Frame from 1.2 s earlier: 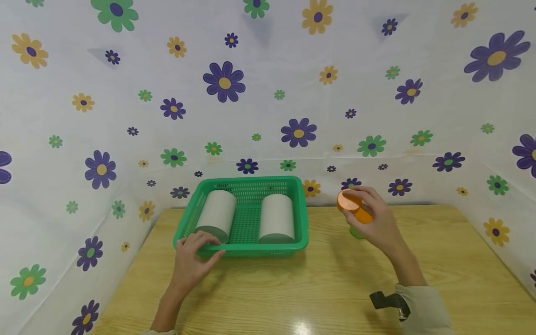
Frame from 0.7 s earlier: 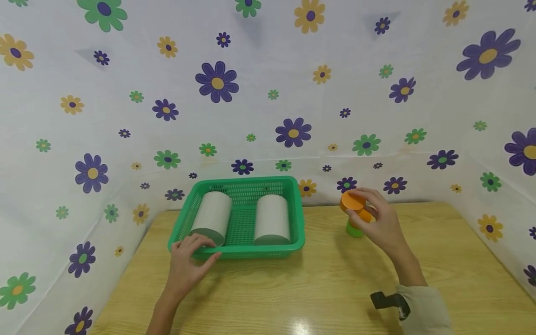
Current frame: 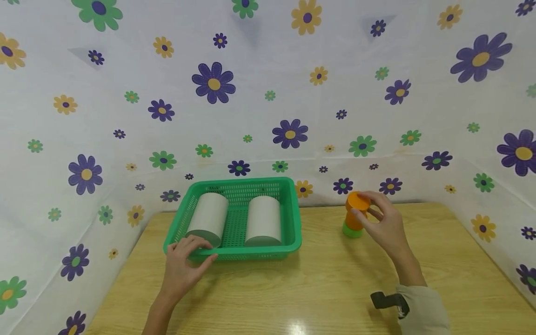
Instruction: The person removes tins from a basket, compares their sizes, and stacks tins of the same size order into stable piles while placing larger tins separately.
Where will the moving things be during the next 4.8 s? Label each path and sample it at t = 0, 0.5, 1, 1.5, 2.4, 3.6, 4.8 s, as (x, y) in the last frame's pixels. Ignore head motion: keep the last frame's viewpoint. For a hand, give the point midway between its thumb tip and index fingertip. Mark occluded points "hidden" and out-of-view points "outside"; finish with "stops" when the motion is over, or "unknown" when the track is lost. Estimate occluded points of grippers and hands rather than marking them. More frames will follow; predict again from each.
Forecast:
right hand: (354, 202) (356, 204) (357, 205) (357, 207) (359, 204) (338, 207) (298, 213)

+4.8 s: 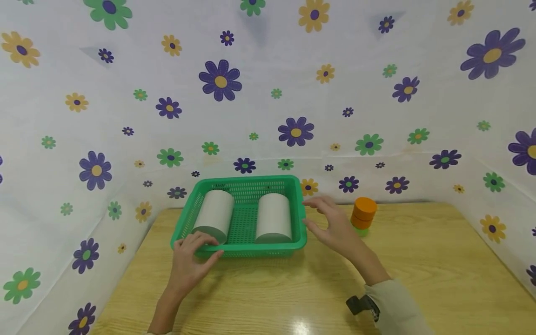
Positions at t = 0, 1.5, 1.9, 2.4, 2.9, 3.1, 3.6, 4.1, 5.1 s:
large white tin: (274, 218) (269, 218) (260, 218) (254, 219) (252, 219) (252, 219) (251, 218) (252, 216) (262, 209)
right hand: (304, 211) (272, 203) (264, 200) (257, 201) (254, 203) (254, 204) (253, 203) (253, 201) (267, 193)

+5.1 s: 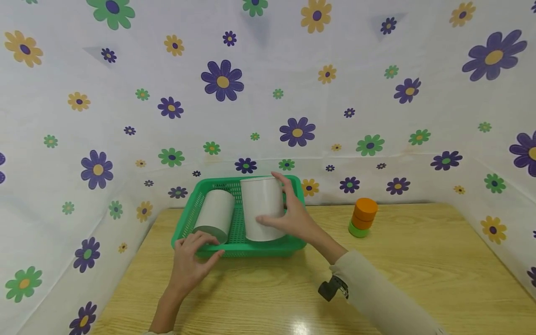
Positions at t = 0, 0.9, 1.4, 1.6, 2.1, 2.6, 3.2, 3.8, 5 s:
large white tin: (263, 209) (286, 209) (309, 208) (321, 205) (346, 195) (373, 186) (409, 181) (423, 185) (406, 210)
right hand: (268, 193) (292, 199) (317, 200) (328, 199) (356, 193) (382, 187) (415, 182) (425, 184) (406, 203)

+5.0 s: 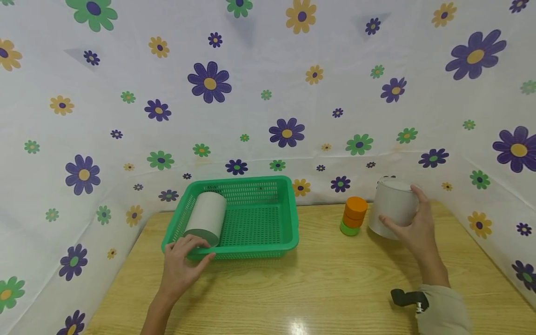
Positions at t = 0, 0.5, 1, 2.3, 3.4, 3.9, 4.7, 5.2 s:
right hand: (395, 202) (396, 202) (395, 203) (395, 202) (383, 195) (359, 199) (329, 205) (306, 210)

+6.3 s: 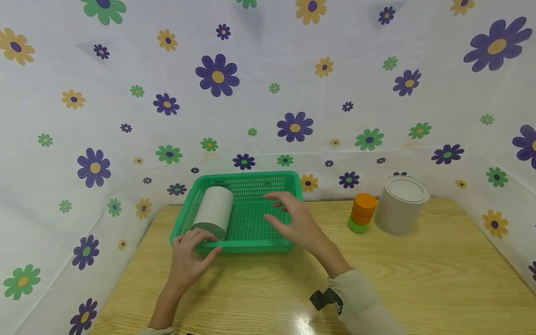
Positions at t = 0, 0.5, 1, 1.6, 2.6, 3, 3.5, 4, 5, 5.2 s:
large white tin: (214, 212) (214, 212) (214, 212) (214, 212) (212, 213) (212, 213) (212, 214) (213, 210) (222, 195) (225, 196)
right hand: (267, 206) (250, 204) (241, 203) (230, 198) (221, 194) (220, 196) (220, 196) (218, 194) (228, 183) (231, 183)

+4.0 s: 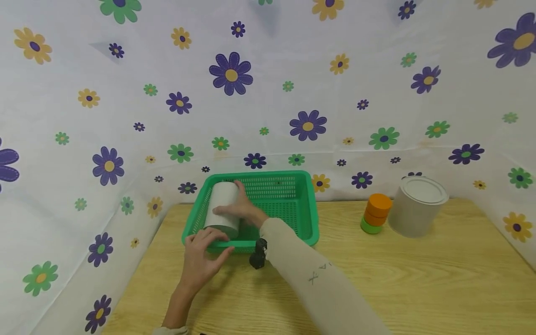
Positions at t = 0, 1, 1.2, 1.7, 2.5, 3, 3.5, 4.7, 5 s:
large white tin: (224, 209) (234, 195) (238, 195) (246, 197) (268, 205) (286, 210) (311, 217) (384, 236) (402, 239)
right hand: (229, 194) (240, 182) (243, 182) (252, 184) (278, 195) (296, 202) (319, 213) (392, 238) (408, 243)

